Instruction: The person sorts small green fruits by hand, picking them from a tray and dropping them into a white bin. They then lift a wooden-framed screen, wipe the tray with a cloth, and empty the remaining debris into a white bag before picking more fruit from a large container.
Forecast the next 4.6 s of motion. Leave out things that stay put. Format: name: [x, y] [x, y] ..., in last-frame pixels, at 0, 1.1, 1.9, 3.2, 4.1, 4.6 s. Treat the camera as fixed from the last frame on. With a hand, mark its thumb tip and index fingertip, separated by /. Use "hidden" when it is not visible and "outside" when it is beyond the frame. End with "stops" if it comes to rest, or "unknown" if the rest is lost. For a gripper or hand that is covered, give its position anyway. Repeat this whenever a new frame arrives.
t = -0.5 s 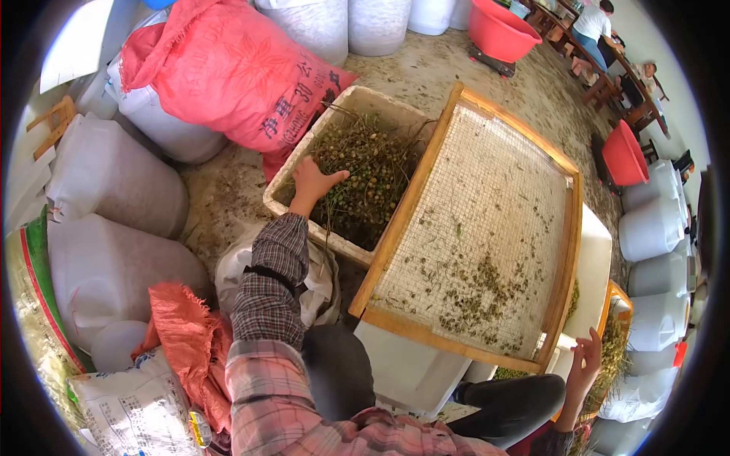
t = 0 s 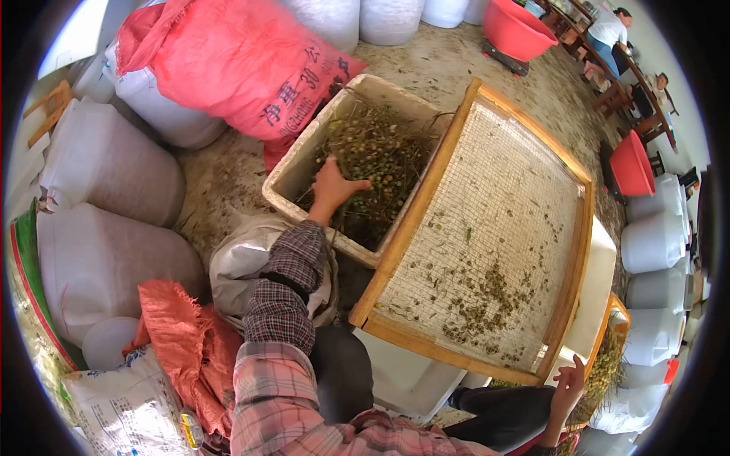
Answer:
left hand: [368, 185]/[329, 156] [350, 126]/[342, 120] [359, 141]/[356, 123] [335, 221]/[368, 206] [373, 190]/[340, 151] [342, 193]/[337, 150]
right hand: [566, 371]/[575, 357] [563, 372]/[567, 360] [572, 365]/[572, 359] [568, 376]/[564, 372] stops

